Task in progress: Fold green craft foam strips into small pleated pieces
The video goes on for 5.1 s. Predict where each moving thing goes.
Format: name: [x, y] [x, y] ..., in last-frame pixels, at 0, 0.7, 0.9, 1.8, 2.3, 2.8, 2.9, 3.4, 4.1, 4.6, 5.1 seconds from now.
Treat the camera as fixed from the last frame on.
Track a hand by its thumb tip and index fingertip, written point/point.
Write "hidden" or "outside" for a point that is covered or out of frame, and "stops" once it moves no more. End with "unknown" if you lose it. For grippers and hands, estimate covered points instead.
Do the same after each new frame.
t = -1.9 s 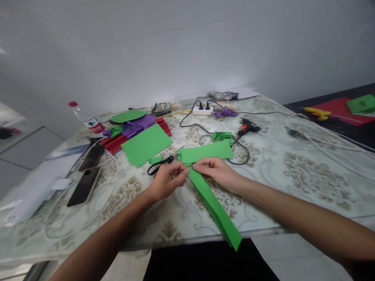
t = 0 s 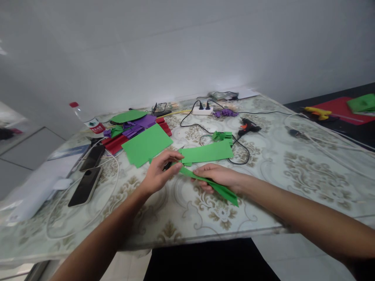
long green foam strip: [207, 182] [203, 178] [199, 177] [188, 170] [186, 168] [184, 165] [184, 165] [187, 161] [188, 160] [199, 176] [204, 164]
left hand: [181, 164]/[183, 159] [187, 165]/[183, 169] [184, 164]/[180, 167] [182, 160]/[178, 170] [187, 167]/[181, 175] [186, 164]/[181, 174] [188, 165]/[182, 175] [188, 163]/[183, 173] [189, 165]/[184, 172] [197, 179]/[191, 185] [197, 183]/[192, 187]
right hand: [191, 172]/[195, 180] [195, 163]/[190, 186] [190, 173]/[188, 186] [189, 175]/[187, 187] [190, 176]/[186, 188] [191, 178]/[187, 188] [191, 177]/[186, 186] [191, 173]/[187, 183] [190, 173]/[189, 181] [190, 173]/[190, 174] [198, 158]/[201, 160]

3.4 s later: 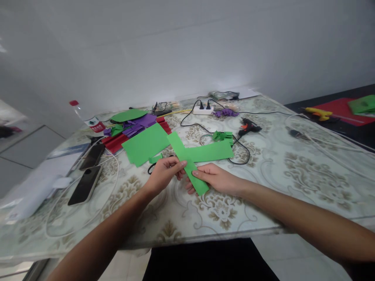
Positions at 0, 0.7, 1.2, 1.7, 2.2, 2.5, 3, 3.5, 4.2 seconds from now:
long green foam strip: [187, 161] [189, 159] [199, 176] [204, 164] [202, 162] [203, 168] [195, 186] [204, 167] [200, 172]
left hand: [188, 163]/[184, 172] [189, 164]/[184, 171] [198, 179]/[191, 185] [197, 182]/[192, 187] [195, 175]/[192, 180] [196, 181]/[191, 185] [197, 175]/[193, 179] [197, 178]/[192, 181] [193, 172]/[191, 172]
right hand: [191, 172]/[187, 182] [190, 173]/[189, 180] [191, 172]/[190, 173] [198, 157]/[202, 160] [193, 171]/[194, 164] [199, 157]/[204, 154] [195, 166]/[197, 161] [204, 150]/[211, 147] [200, 153]/[206, 153]

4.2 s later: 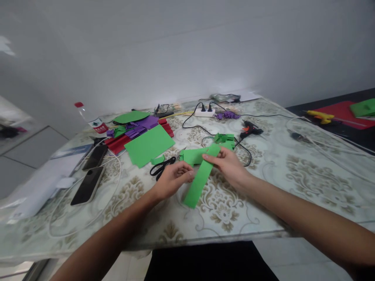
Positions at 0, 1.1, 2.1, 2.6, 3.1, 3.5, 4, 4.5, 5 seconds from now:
long green foam strip: [203, 173] [197, 178] [198, 162] [189, 166] [200, 196] [183, 174] [172, 160] [193, 175] [196, 188]
left hand: [195, 174]/[194, 174] [195, 175]/[192, 178] [184, 165]/[182, 167] [173, 151]/[171, 153] [191, 169]/[188, 173] [172, 152]/[169, 155] [158, 144]/[156, 148] [180, 155]/[178, 157] [188, 171]/[185, 171]
right hand: [202, 155]/[208, 154] [204, 155]/[208, 150] [212, 146]/[217, 141] [202, 164]/[203, 163] [195, 181]/[197, 182] [196, 181]/[199, 184] [200, 178]/[203, 180] [192, 172]/[194, 175] [191, 181]/[198, 187]

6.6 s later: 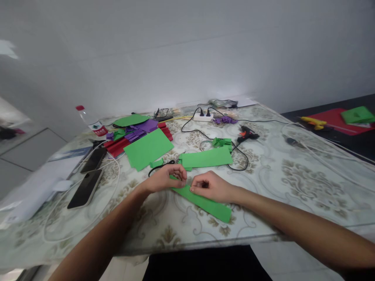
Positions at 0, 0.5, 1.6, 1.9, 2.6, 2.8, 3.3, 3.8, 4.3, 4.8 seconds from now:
long green foam strip: [199, 198] [198, 195] [206, 201] [202, 196] [204, 194] [202, 191] [198, 188] [194, 200] [189, 195] [188, 196]
left hand: [186, 186]/[185, 180] [176, 172]/[174, 168] [187, 175]/[183, 170] [184, 175]/[183, 174] [178, 171]/[175, 172] [179, 165]/[177, 167] [187, 176]/[185, 169] [189, 173]/[187, 175] [188, 170]/[187, 178] [189, 172]/[188, 179]
right hand: [191, 190]/[195, 195] [190, 187]/[196, 192] [194, 185]/[196, 186] [195, 186]/[197, 187] [195, 184]/[198, 185] [195, 180]/[198, 182] [194, 175]/[197, 178] [190, 179]/[200, 183] [191, 176]/[199, 182] [190, 176]/[199, 181]

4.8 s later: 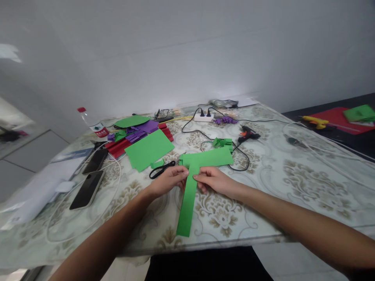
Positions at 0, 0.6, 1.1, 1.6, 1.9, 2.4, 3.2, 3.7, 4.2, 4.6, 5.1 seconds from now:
left hand: [190, 173]/[189, 179] [190, 172]/[187, 181] [191, 173]/[189, 181] [192, 174]/[189, 182] [194, 176]/[190, 184] [195, 177]/[190, 185] [194, 177]/[189, 184] [195, 179]/[193, 184] [197, 179]/[194, 179] [198, 180]/[194, 180] [199, 182]/[195, 180]
right hand: [191, 176]/[200, 182] [191, 177]/[200, 183] [190, 179]/[199, 184] [189, 184]/[196, 185] [188, 183]/[195, 185] [186, 186]/[198, 186] [190, 186]/[195, 184] [192, 180]/[197, 181] [192, 180]/[195, 181] [193, 171]/[197, 178] [194, 170]/[200, 177]

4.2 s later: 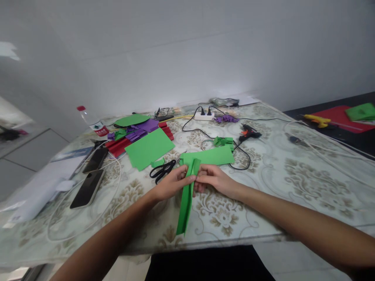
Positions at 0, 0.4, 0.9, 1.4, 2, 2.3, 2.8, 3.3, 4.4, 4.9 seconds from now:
long green foam strip: [187, 194] [186, 194] [185, 194] [185, 194] [184, 195] [184, 196] [184, 196] [184, 195] [184, 193] [189, 176]
left hand: [197, 178]/[195, 179] [199, 179]/[195, 179] [200, 181]/[196, 179] [200, 181]/[197, 180] [200, 183]/[195, 183] [200, 183]/[196, 183] [200, 183]/[198, 183] [201, 182]/[199, 182] [199, 181]/[198, 182] [199, 180]/[192, 188]
right hand: [193, 179]/[196, 181] [194, 170]/[198, 177] [195, 169]/[201, 176] [194, 169]/[201, 176] [195, 166]/[205, 176] [194, 167]/[204, 176] [195, 167]/[203, 176] [195, 167]/[202, 175] [195, 167]/[203, 175] [203, 154]/[209, 166]

